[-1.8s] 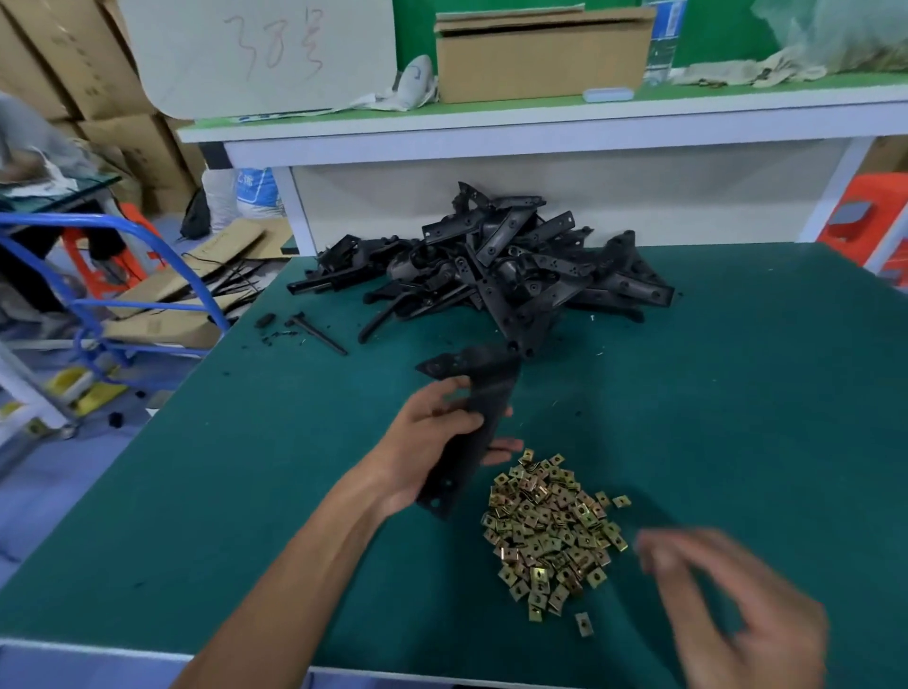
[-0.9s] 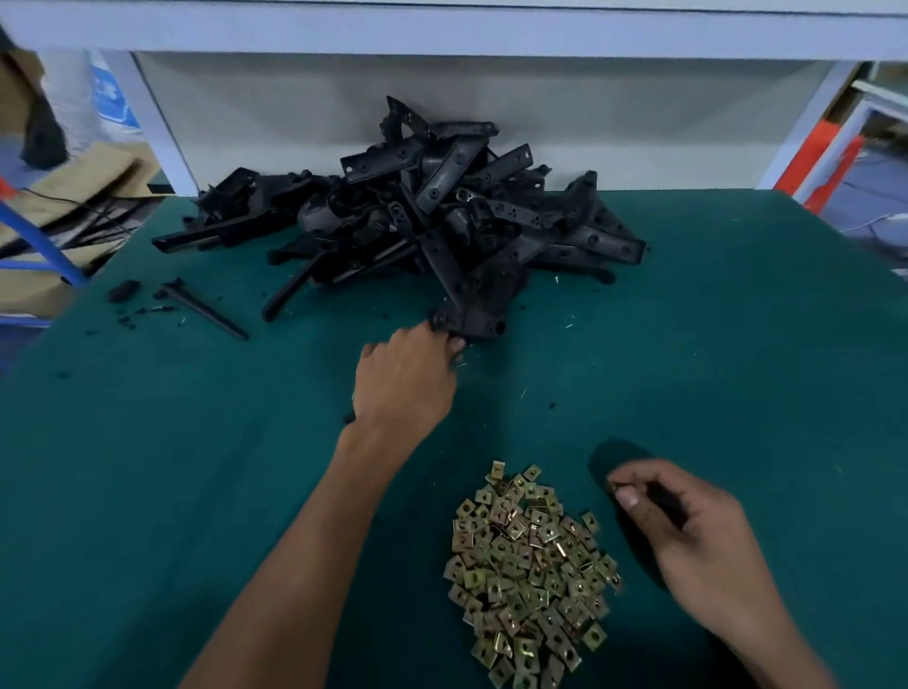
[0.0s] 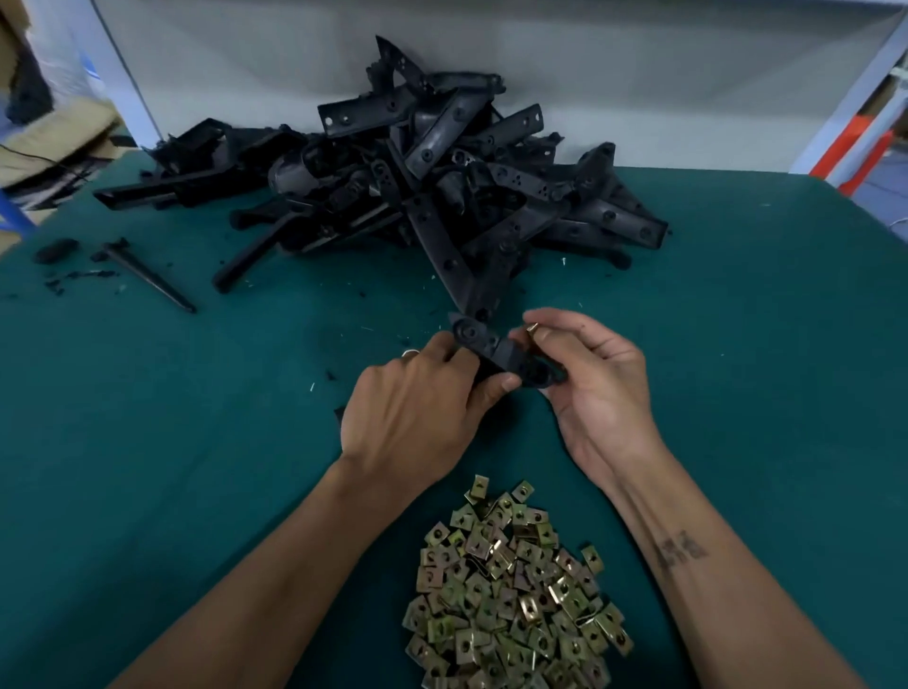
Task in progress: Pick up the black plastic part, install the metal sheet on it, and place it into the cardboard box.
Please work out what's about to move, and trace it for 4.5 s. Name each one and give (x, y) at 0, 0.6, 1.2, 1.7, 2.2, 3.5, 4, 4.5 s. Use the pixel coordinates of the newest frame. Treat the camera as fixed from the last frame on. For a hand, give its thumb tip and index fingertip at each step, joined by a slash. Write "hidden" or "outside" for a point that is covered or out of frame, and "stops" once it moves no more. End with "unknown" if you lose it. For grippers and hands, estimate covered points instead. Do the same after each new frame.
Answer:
black plastic bracket: (497, 358) (487, 352) (483, 350) (486, 355) (476, 349) (484, 352) stops
brass metal clip: (532, 328) (519, 336) (518, 337) (519, 344) (510, 354) (525, 341) stops
left hand: (514, 368)/(471, 363) (499, 356)/(456, 369) (496, 355)/(451, 376) (495, 360)/(449, 380) (494, 358)/(449, 378) (494, 359)/(450, 373) (495, 361)/(449, 375) (494, 358)/(447, 380)
right hand: (533, 333)/(523, 318) (528, 338)/(522, 330) (525, 332)/(526, 325) (523, 341)/(523, 337) (521, 343)/(519, 339) (534, 331)/(535, 317) (521, 342)/(528, 329) (525, 342)/(527, 336)

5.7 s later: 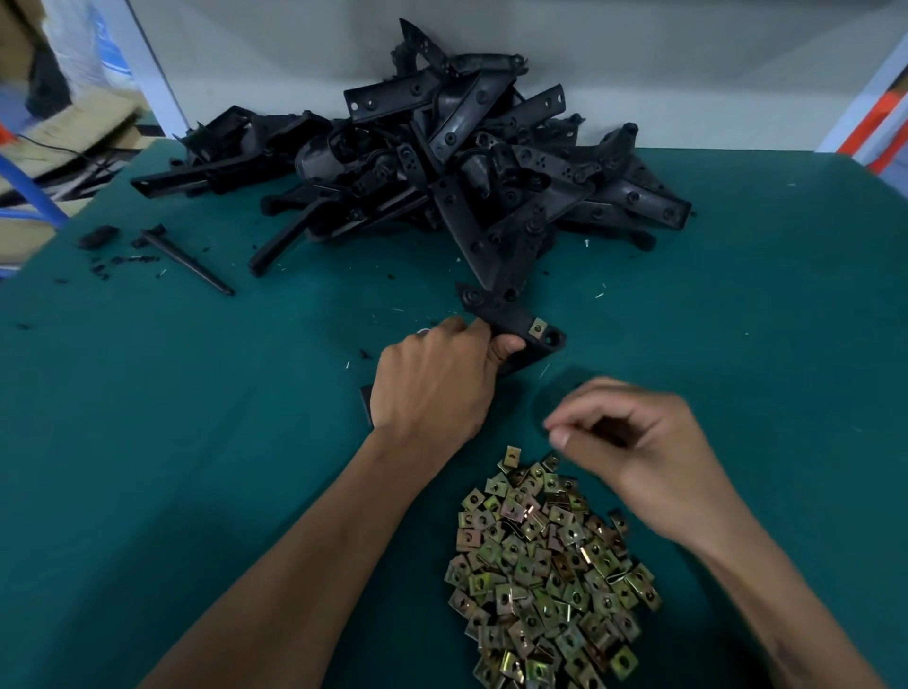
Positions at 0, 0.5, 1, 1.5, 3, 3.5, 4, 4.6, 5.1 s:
black plastic bracket: (508, 327) (505, 321) (531, 347) (530, 347) outside outside hidden hidden hidden
brass metal clip: (538, 328) (535, 323) (565, 361) (563, 367) outside outside hidden hidden hidden
brass metal clip: hidden hidden (543, 318) (538, 316) outside outside hidden hidden hidden
left hand: (518, 332)/(472, 353) (520, 330)/(477, 356) (543, 347)/(499, 373) (543, 350)/(498, 368) outside unknown
right hand: (545, 436)/(542, 429) (585, 341)/(576, 366) (548, 316)/(545, 311) (540, 319)/(548, 307) outside outside outside (572, 289)/(573, 297) (505, 259)/(544, 291)

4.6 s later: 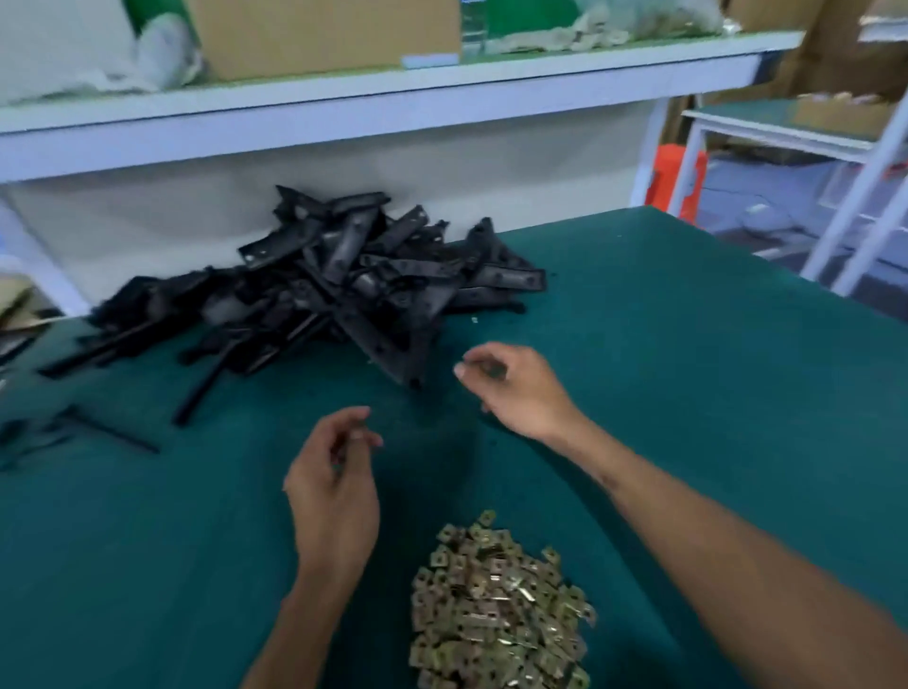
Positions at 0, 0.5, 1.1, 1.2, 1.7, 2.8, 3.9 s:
black plastic bracket: (380, 341) (363, 357) (411, 436) (390, 424) (399, 435) (405, 432) (397, 430)
brass metal clip: hidden hidden hidden hidden (460, 456) (423, 428) (416, 435)
left hand: (354, 427)/(372, 408) (376, 418)/(333, 378) (389, 436)/(373, 461) (383, 428)/(362, 456) (418, 439)/(374, 468) (414, 442)/(380, 468) (391, 440)/(368, 466)
right hand: (455, 366)/(460, 371) (389, 360)/(426, 376) (450, 457)/(444, 464) (473, 503)/(465, 498) (465, 457)/(456, 452) (427, 422)/(430, 423) (439, 421)/(418, 433)

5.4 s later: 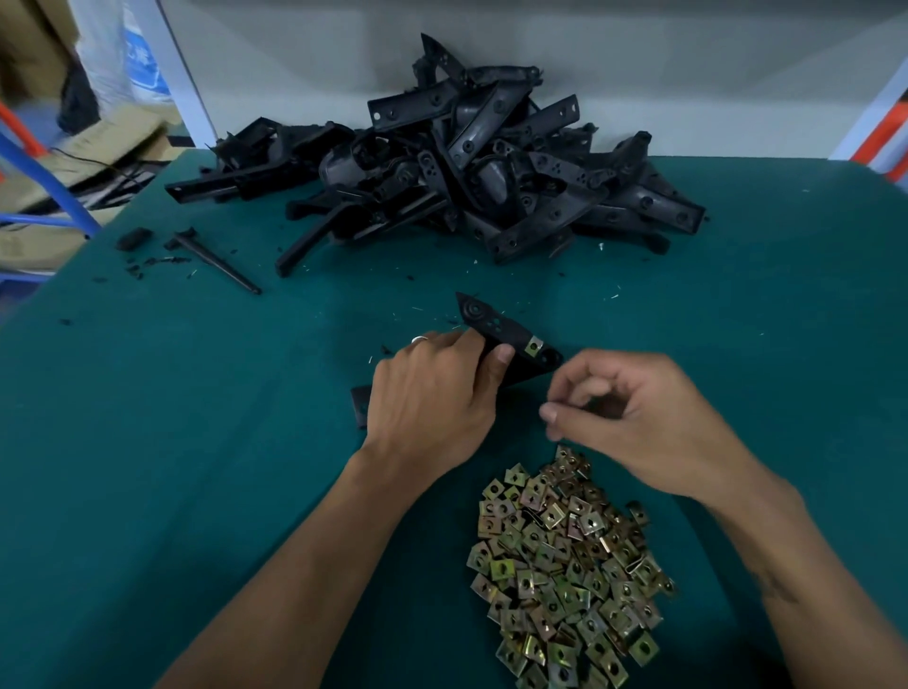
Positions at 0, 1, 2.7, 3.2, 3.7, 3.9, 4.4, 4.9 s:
black plastic bracket: (499, 338) (537, 375) outside hidden hidden hidden hidden hidden
black plastic bracket: hidden hidden hidden hidden (640, 225) (640, 225) (608, 211) (710, 139)
brass metal clip: (533, 345) (566, 395) outside hidden hidden hidden hidden hidden
brass metal clip: hidden (558, 336) outside hidden hidden hidden hidden hidden
left hand: (502, 338)/(467, 373) (528, 362)/(494, 390) unknown
right hand: (543, 413)/(551, 405) (550, 348)/(561, 319) outside outside outside (696, 328)/(692, 343) (582, 226)/(595, 266) (732, 209)/(679, 253)

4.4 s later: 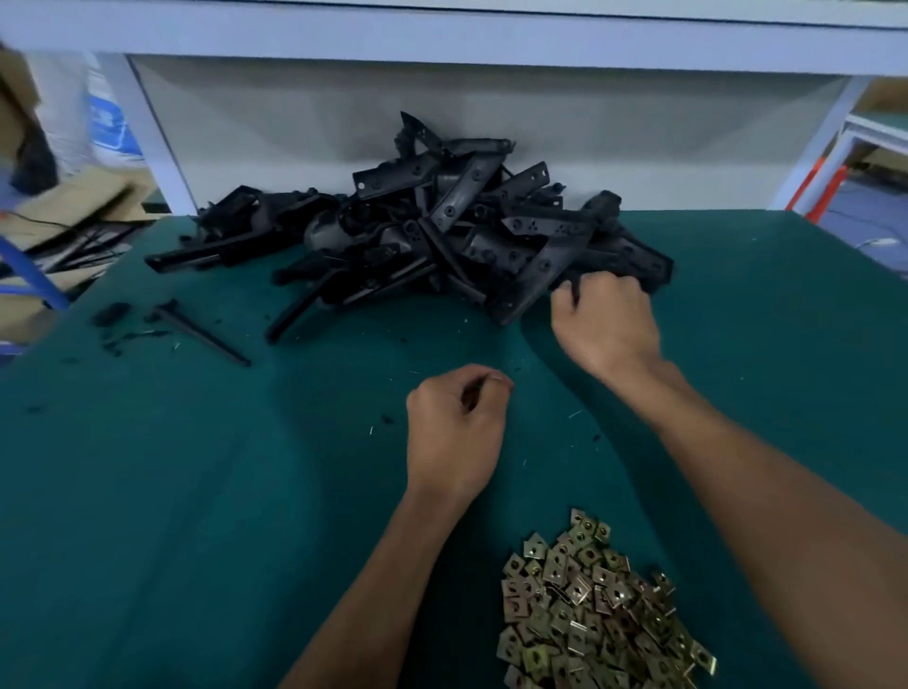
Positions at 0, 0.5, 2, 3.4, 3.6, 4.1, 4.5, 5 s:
black plastic bracket: (589, 270) (682, 212) (516, 404) (531, 403) stops
black plastic bracket: hidden (593, 282) (713, 339) stops
brass metal clip: hidden hidden (590, 525) (572, 392) (571, 396) stops
left hand: (493, 379)/(516, 391) (510, 359)/(516, 361) (544, 412)/(489, 434) (554, 415)/(502, 422) stops
right hand: (567, 285)/(582, 323) (713, 276)/(668, 315) (584, 529)/(594, 516) (572, 394)/(574, 382) (570, 397)/(583, 381) (568, 399)/(577, 390) stops

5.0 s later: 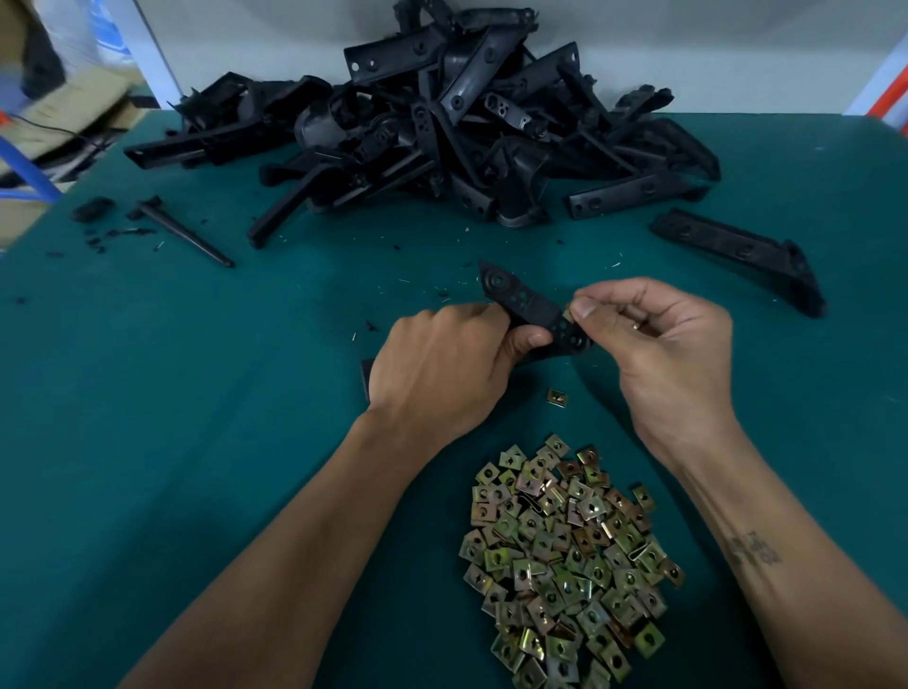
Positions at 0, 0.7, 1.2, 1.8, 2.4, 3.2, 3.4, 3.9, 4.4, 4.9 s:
black plastic bracket: (528, 313) (511, 308) (512, 309) (540, 331) stops
brass metal clip: (569, 314) (544, 321) (544, 318) (572, 347) (579, 366) stops
brass metal clip: (556, 398) (556, 398) (574, 354) (598, 295) (558, 307) (567, 304) (567, 302) (565, 306) (559, 312) (562, 305)
left hand: (546, 322)/(495, 338) (529, 310)/(474, 343) (503, 286)/(456, 346) (539, 311)/(481, 357) (552, 327)/(509, 352) stops
right hand: (572, 306)/(578, 297) (611, 322)/(559, 330) (552, 398)/(549, 359) (597, 305)/(602, 294) (560, 315)/(574, 284) (571, 319)/(580, 288) (566, 314)/(581, 287) (563, 312)/(572, 296) (555, 323)/(564, 296) (562, 314)/(571, 300)

